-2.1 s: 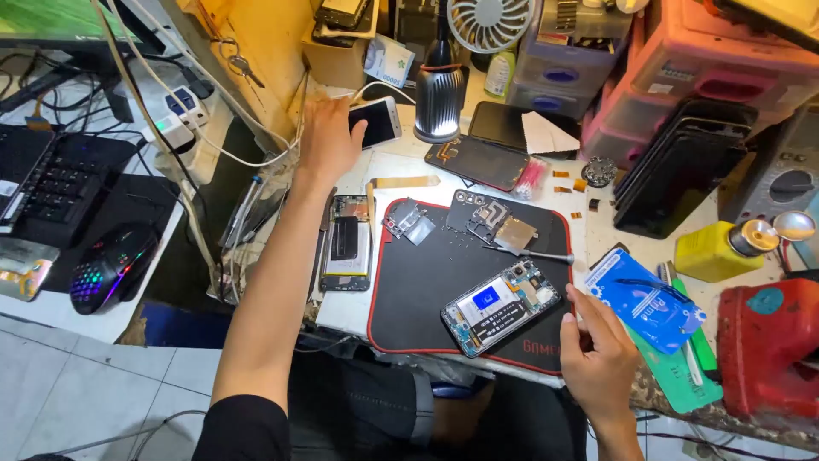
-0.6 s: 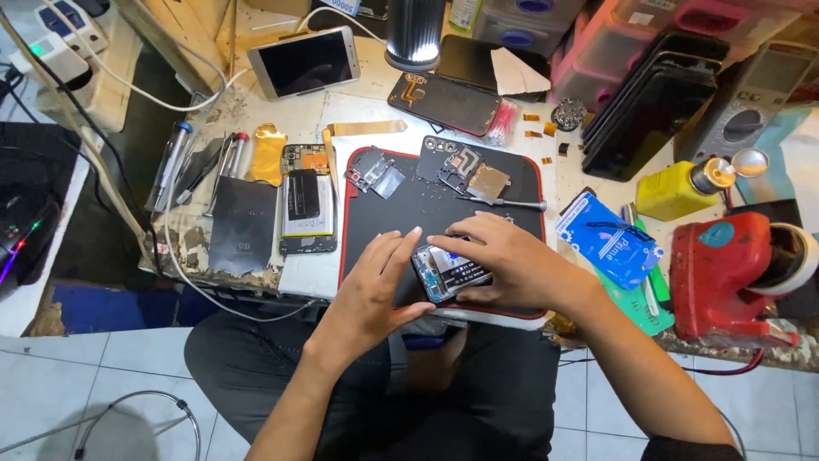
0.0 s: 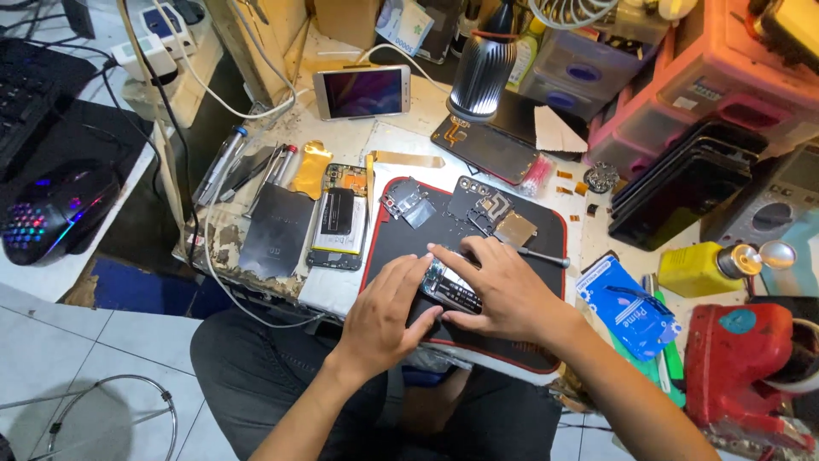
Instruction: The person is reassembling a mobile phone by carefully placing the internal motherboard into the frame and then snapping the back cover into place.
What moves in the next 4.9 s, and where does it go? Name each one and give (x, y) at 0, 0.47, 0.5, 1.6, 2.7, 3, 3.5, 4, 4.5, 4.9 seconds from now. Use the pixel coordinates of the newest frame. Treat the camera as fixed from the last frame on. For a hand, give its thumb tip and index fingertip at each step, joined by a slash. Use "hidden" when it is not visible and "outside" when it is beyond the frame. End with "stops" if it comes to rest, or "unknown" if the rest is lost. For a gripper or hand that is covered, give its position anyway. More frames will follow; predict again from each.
left hand: (439, 309)/(433, 255) (437, 300)/(434, 263) (437, 299)/(434, 263) (364, 104)/(376, 51) (409, 219)/(424, 210) (414, 281)/(427, 274) (413, 279)/(425, 275) (415, 282)/(429, 279) (400, 199)/(412, 181) (371, 158)/(388, 135)
right hand: (447, 315)/(430, 244) (459, 309)/(449, 259) (459, 309)/(449, 258) (459, 315)/(451, 266) (464, 311)/(453, 260) (460, 300)/(451, 272) (454, 292)/(446, 281) stops

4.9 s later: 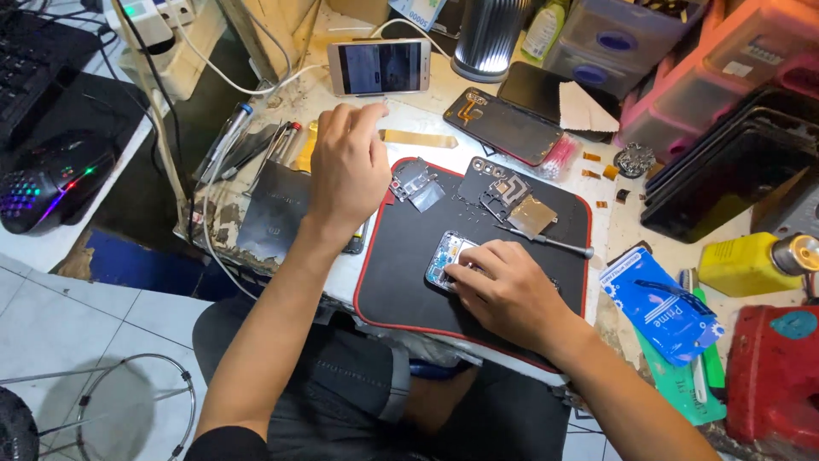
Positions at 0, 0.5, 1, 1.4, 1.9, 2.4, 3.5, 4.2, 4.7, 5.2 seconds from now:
left hand: (366, 132)/(385, 107) (401, 58)/(391, 34) (399, 88)/(400, 58) (413, 280)/(435, 275) (409, 273)/(435, 273) (410, 274)/(435, 272) (416, 279)/(446, 277) (413, 278)/(433, 271) stops
right hand: (457, 282)/(450, 272) (459, 281)/(452, 273) (462, 279)/(450, 272) (470, 279)/(449, 271) (470, 276)/(448, 270) (459, 274)/(453, 276) (477, 272)/(456, 270) (468, 279)/(446, 275) (462, 282)/(443, 275) (463, 284)/(441, 276)

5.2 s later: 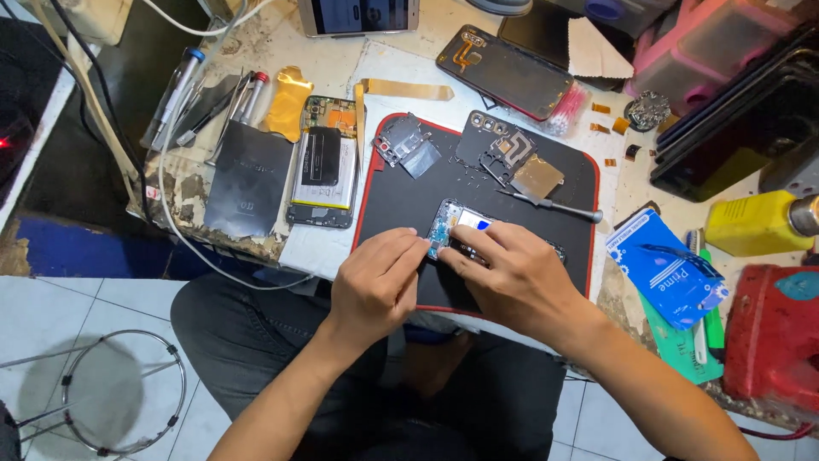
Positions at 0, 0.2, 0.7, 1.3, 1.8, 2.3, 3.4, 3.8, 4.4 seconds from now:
left hand: (409, 254)/(431, 244) (406, 254)/(440, 243) (408, 256)/(443, 242) (408, 255)/(446, 244) (403, 256)/(447, 241) (409, 254)/(443, 246) (413, 261)/(443, 259) stops
right hand: (466, 259)/(442, 251) (489, 247)/(458, 243) (560, 282)/(533, 270) (543, 298)/(519, 275) (533, 298)/(520, 279) (542, 306)/(517, 280) (564, 292)/(536, 263) (557, 288)/(530, 263) (548, 287)/(524, 264)

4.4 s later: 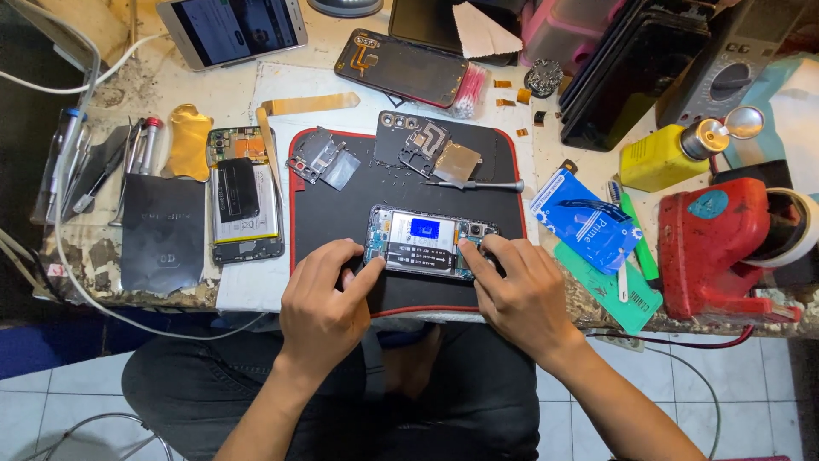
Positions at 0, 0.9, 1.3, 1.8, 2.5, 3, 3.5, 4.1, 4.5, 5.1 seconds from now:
Samsung phone with back cover removed: (431, 245) (439, 252) (496, 267) (416, 273) (392, 250) (391, 243) stops
left hand: (354, 270)/(383, 261) (415, 284)/(464, 219) (467, 310)/(478, 223) (363, 268)/(387, 235) (342, 257)/(369, 204) (339, 250)/(366, 196) stops
right hand: (488, 262)/(462, 246) (532, 261)/(509, 236) (585, 268)/(596, 238) (485, 357)/(476, 297) (444, 296)/(438, 245) (413, 323)/(438, 239) stops

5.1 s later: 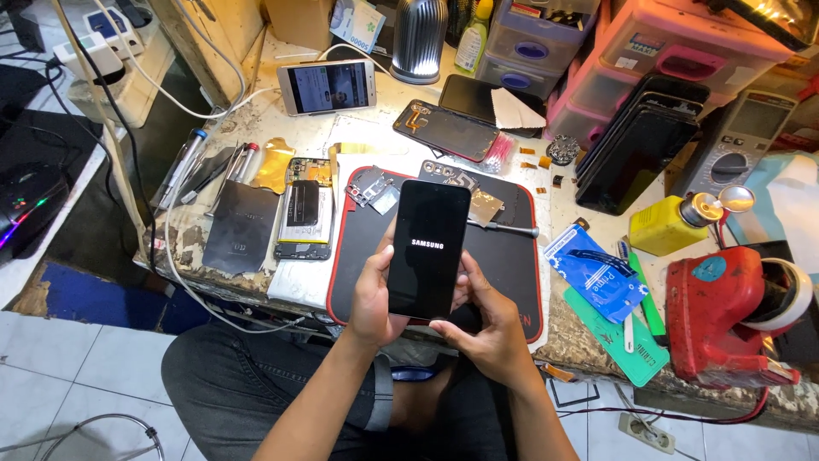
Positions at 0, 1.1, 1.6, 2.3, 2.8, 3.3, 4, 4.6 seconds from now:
Samsung phone with back cover removed: (427, 250) (438, 256) (446, 267) (471, 297) (426, 264) (437, 247) (435, 251) (381, 264)
left hand: (389, 246)/(414, 208) (399, 262)/(415, 216) (405, 266)/(429, 215) (426, 286)/(453, 235) (397, 260)/(434, 245) (408, 243)/(451, 231) (395, 248)/(412, 204) (336, 267)/(439, 229)
right hand: (432, 326)/(467, 252) (461, 288)/(498, 237) (482, 253)/(524, 204) (458, 232)/(508, 184) (542, 259)/(530, 249) (525, 281)/(514, 280) (462, 304)/(457, 297) (571, 257)/(593, 232)

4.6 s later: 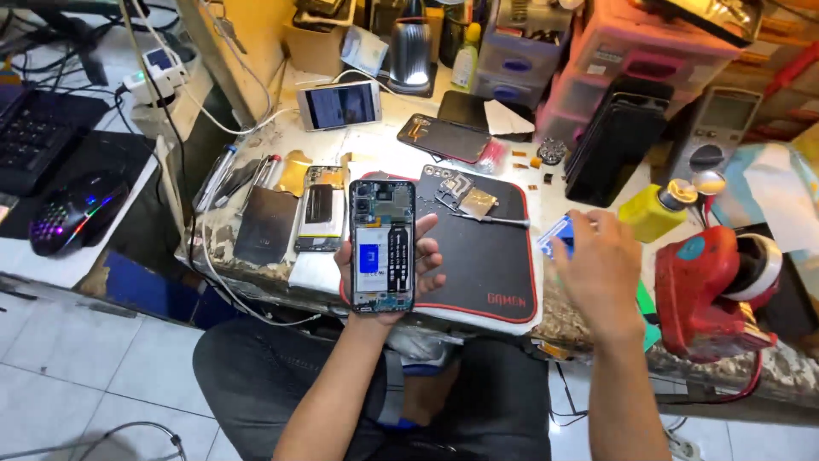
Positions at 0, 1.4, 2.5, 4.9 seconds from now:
Samsung phone with back cover removed: (383, 246) (389, 245) (390, 241) (453, 220)
black flex ribbon cable: hidden (424, 264) (427, 262) (577, 247)
left hand: (344, 247)/(433, 216) (349, 234)/(411, 209) (356, 231)/(422, 209) outside
right hand: (555, 241)/(573, 217) (428, 252)/(436, 242) (432, 248)/(438, 240) (475, 244)/(462, 228)

